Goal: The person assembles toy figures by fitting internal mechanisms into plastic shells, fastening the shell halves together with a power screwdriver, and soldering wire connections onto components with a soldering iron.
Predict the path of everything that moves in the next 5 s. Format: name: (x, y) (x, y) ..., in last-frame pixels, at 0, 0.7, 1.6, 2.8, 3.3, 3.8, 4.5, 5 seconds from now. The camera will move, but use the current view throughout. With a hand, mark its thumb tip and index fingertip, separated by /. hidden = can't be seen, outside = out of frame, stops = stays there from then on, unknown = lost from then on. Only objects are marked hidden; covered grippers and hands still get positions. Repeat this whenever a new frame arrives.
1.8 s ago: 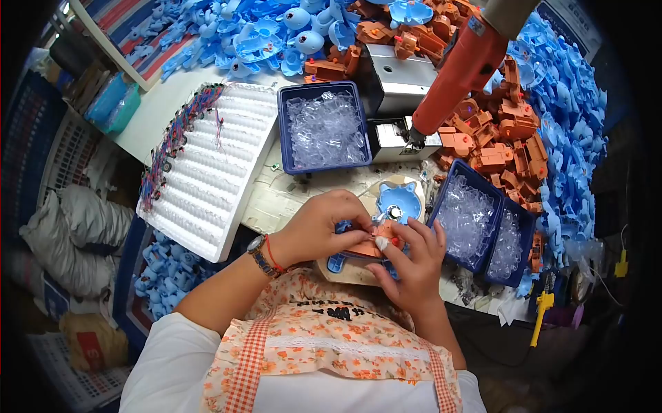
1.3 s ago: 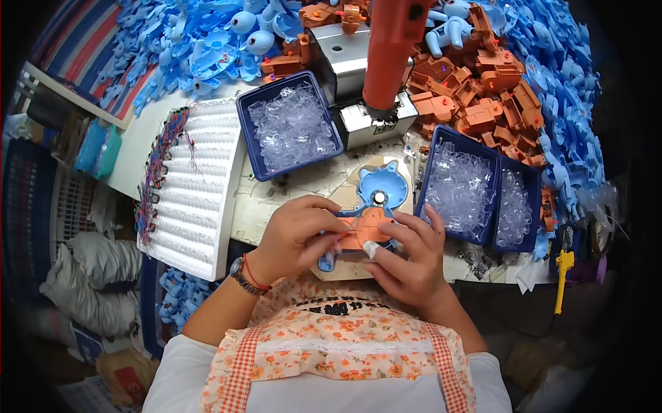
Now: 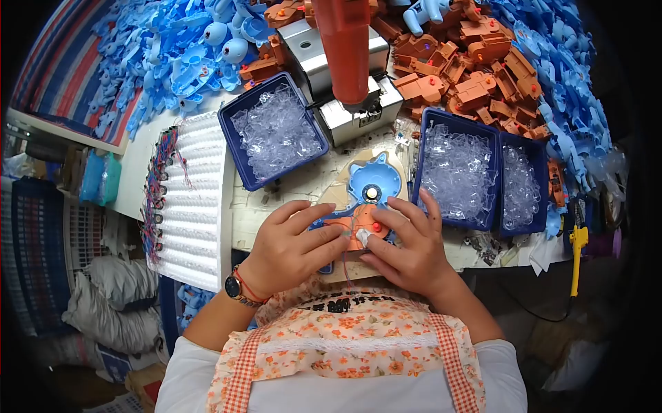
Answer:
thin wire with small light: (346, 253) (350, 268) (363, 257) (347, 268) (355, 261) (362, 253) (360, 261) (375, 248)
left hand: (333, 251)/(343, 238) (331, 253)/(356, 229) (347, 261)/(352, 236) (348, 258)/(348, 238) (344, 253)/(353, 239) (350, 261)/(353, 240) (347, 243)/(353, 232) (343, 254)/(348, 240)
right hand: (366, 260)/(374, 244) (371, 264)/(377, 250) (381, 260)/(380, 257) (365, 288)/(364, 286) (343, 290)/(362, 272) (371, 255)/(379, 249) (378, 276)/(376, 280) (396, 250)/(404, 244)

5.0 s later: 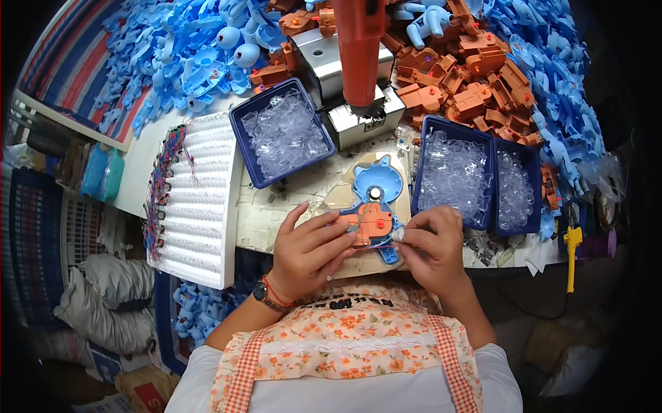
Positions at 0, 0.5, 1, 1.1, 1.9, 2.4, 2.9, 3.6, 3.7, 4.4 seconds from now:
thin wire with small light: (379, 244) (381, 240) (390, 232) (391, 231) (392, 240) (387, 236) (396, 229) (390, 232) stops
left hand: (348, 250)/(354, 235) (350, 250)/(354, 235) (348, 247)/(357, 235) (348, 247)/(358, 234) (364, 258)/(372, 241) (372, 264)/(376, 244) (372, 263)/(375, 244) (368, 260)/(374, 244) (366, 258)/(375, 244) (360, 259)/(377, 244)
right hand: (398, 246)/(407, 239) (397, 238)/(407, 234) (406, 229)/(413, 223) (406, 226)/(413, 218) (407, 248)/(412, 244) (398, 235)/(401, 229) (416, 231)/(420, 222) (401, 234)/(405, 230) (400, 234)/(404, 231) (396, 263)/(406, 239)

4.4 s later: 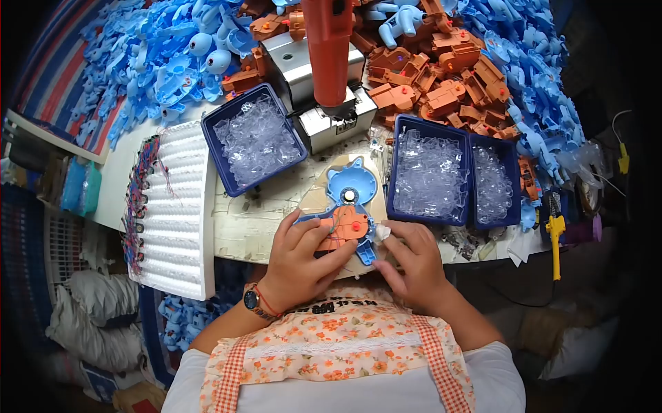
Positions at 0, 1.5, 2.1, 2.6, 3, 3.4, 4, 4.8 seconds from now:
left hand: (338, 263)/(354, 246) (317, 258)/(332, 245) (318, 257)/(333, 242) (317, 257)/(332, 240) (319, 257)/(332, 242) (318, 258)/(331, 242) (316, 256)/(331, 242) (321, 262)/(334, 245)
right hand: (376, 264)/(383, 240) (421, 163)/(419, 144) (481, 160)/(488, 147) (477, 157)/(480, 142) (390, 226)/(388, 209) (387, 240)/(380, 218) (379, 246)/(374, 219) (451, 130)/(455, 111)

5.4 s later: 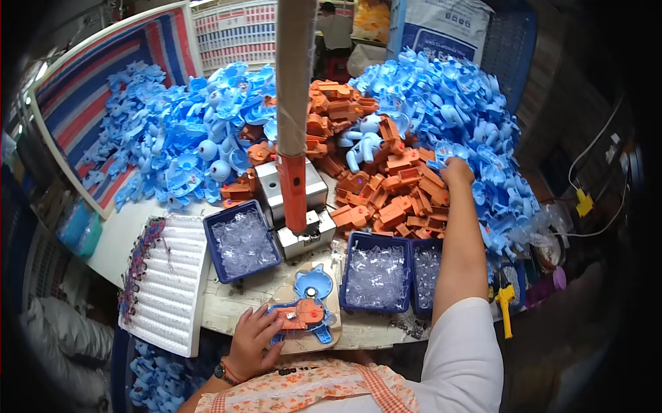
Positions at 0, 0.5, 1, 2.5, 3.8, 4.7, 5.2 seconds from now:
blue pony shell half with eye: (451, 155) (450, 178) (227, 301) (263, 315) (267, 316) (271, 299) (293, 304)
left hand: (279, 343)/(279, 319) (273, 337)/(275, 313) (218, 309)/(229, 290) (268, 337)/(266, 321) (273, 337)/(267, 320) (292, 333)/(290, 321) (283, 344)/(280, 327)
right hand: (440, 166)/(447, 158) (459, 202)/(460, 197) (292, 333)/(282, 325) (275, 334)/(272, 330) (281, 328)/(281, 323) (290, 306)/(280, 293) (314, 323)/(310, 321)

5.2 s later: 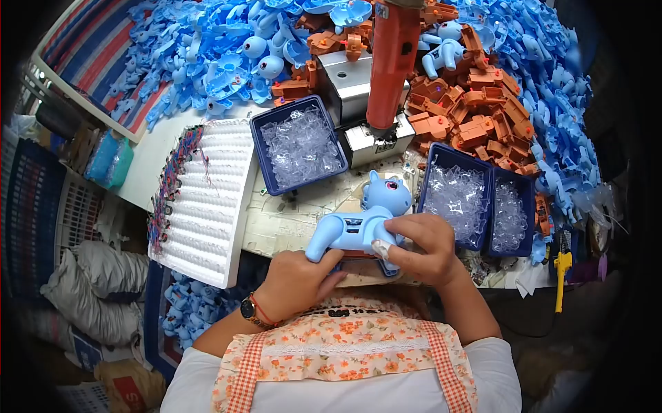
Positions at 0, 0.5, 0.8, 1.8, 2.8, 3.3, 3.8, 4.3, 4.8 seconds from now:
blue pony shell half with eye: (362, 226) (366, 229) (367, 231) (369, 231) (367, 230) (368, 232) (369, 230) (380, 234) (384, 231)
left hand: (340, 276)/(340, 254) (330, 260)/(329, 219) (333, 259)/(328, 223) (330, 258)/(333, 223) (327, 257)/(330, 223) (326, 258)/(332, 225) (320, 256)/(328, 223) (386, 209)/(389, 186) (389, 213)/(390, 185)
right hand: (387, 253)/(385, 251) (391, 258)/(387, 255) (383, 274)/(383, 246) (378, 276)/(392, 234) (373, 280)/(387, 228) (373, 276)/(385, 232) (371, 273)/(383, 231) (378, 281)/(389, 237) (359, 82)/(386, 29)

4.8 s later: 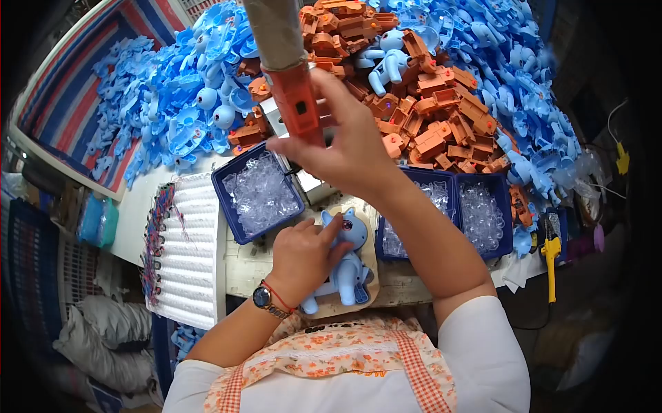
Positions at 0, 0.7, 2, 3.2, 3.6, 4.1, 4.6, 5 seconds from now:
blue pony shell half with eye: (344, 264) (341, 265) (341, 266) (336, 268) (329, 267) stops
orange power screwdriver: (299, 109) (335, 114) (346, 112) (380, 162) (363, 120) (366, 126) (336, 183) (337, 193)
left hand: (347, 246)/(343, 220) (344, 245)/(334, 222) (341, 246)/(336, 222) (330, 246)/(328, 231) (294, 294)/(292, 267) (303, 298)/(293, 268) stops
right hand: (276, 143)/(296, 77) (288, 124)/(304, 115) (303, 114)/(316, 111) (323, 180)/(331, 153) (312, 122)/(324, 113) (314, 123)/(321, 120) (274, 211)/(277, 167) (277, 234)/(285, 205)

